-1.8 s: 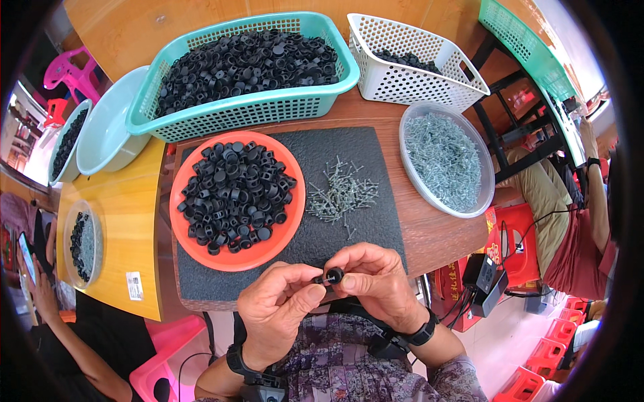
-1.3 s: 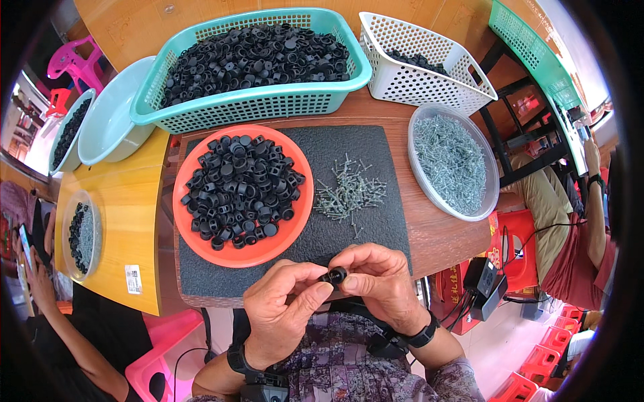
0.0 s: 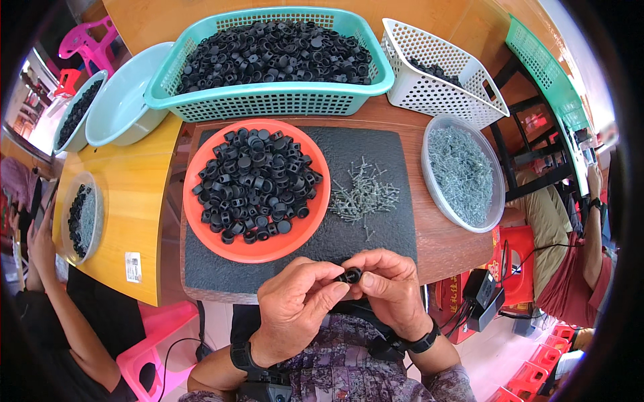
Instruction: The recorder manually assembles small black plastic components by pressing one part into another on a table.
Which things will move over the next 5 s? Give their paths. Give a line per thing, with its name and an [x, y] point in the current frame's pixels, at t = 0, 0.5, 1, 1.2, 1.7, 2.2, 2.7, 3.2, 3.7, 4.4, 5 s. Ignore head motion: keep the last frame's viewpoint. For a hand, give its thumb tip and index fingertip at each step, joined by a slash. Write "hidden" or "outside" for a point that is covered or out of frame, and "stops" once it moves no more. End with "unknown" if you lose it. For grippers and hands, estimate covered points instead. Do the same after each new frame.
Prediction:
left hand: [344, 284]/[339, 271] [348, 286]/[338, 271] [339, 284]/[334, 271] [338, 284]/[332, 269] [342, 284]/[336, 268] [347, 285]/[342, 270] [351, 285]/[343, 271] [352, 281]/[345, 269] [347, 287]/[341, 267] [355, 295]/[353, 267] [361, 294]/[357, 270]
right hand: [361, 278]/[351, 261] [362, 277]/[349, 262] [354, 278]/[347, 259] [353, 281]/[347, 262] [357, 279]/[353, 257] [363, 278]/[356, 262] [372, 269]/[359, 258] [368, 270]/[357, 260] [361, 278]/[357, 266] [363, 285]/[360, 277] [367, 285]/[366, 277]

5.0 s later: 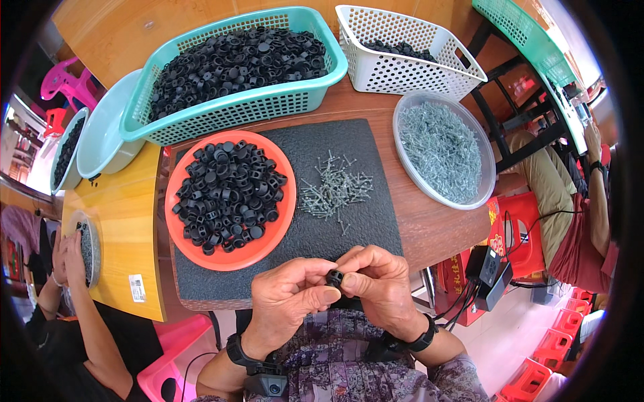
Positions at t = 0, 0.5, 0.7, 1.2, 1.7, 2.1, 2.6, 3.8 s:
black plastic clip: [334, 278] [332, 280] [333, 278] [332, 278] [329, 280] [326, 281] [331, 289] [398, 167]
left hand: [338, 291]/[333, 266] [336, 293]/[334, 268] [339, 290]/[335, 265] [343, 290]/[333, 269] [338, 292]/[329, 273] [336, 296]/[326, 276] [342, 301]/[329, 280] [296, 279]/[297, 268]
right hand: [345, 281]/[344, 272] [342, 281]/[341, 274] [342, 282]/[343, 274] [341, 280]/[345, 273] [337, 290]/[342, 273] [340, 301]/[348, 266] [325, 317]/[335, 273] [398, 182]/[401, 173]

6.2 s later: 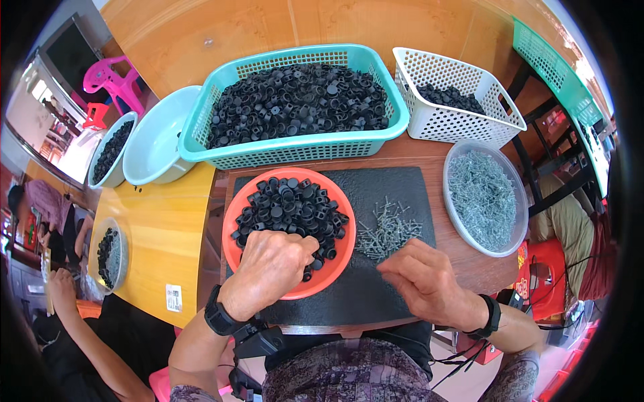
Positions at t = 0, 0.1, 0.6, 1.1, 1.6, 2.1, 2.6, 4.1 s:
black plastic clip: hidden hidden hidden hidden [350, 280] [358, 291] [355, 297] [364, 305]
left hand: [306, 258]/[311, 250] [301, 258]/[307, 250] [303, 259]/[302, 248] [302, 254]/[299, 245] [349, 289]/[346, 277] [355, 296]/[353, 284] [344, 291]/[349, 288] [365, 313]/[361, 292]
right hand: [393, 278]/[387, 269] [394, 279]/[388, 269] [391, 279]/[388, 271] [388, 286]/[386, 278] [365, 298]/[370, 273] [361, 302]/[365, 285] [357, 305]/[364, 289] [376, 311]/[376, 301]

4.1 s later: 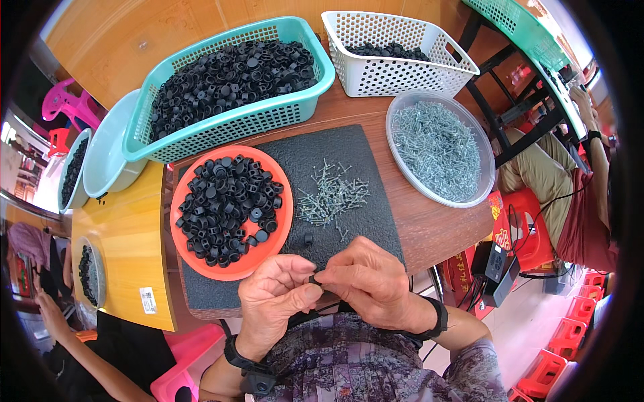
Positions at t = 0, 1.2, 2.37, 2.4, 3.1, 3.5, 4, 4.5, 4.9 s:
black plastic clip: [314, 279] [315, 275] [318, 270] [319, 269] [327, 254] [331, 245] [326, 270] stops
small steel nail: [343, 235] [343, 235] [341, 244] [342, 245] [345, 243] [347, 241] [339, 268] stops
left hand: [316, 288]/[310, 267] [314, 279]/[309, 269] [317, 277]/[315, 265] [318, 276]/[316, 264] [333, 251]/[332, 251] [331, 246]/[326, 243] [320, 269]/[320, 258] stops
right hand: [329, 285]/[323, 274] [361, 241]/[356, 230] [350, 247]/[347, 240] [350, 248]/[347, 240] [355, 248]/[346, 225] [362, 243]/[357, 231] [349, 269]/[348, 259] [349, 273]/[348, 267] [348, 274]/[349, 266]

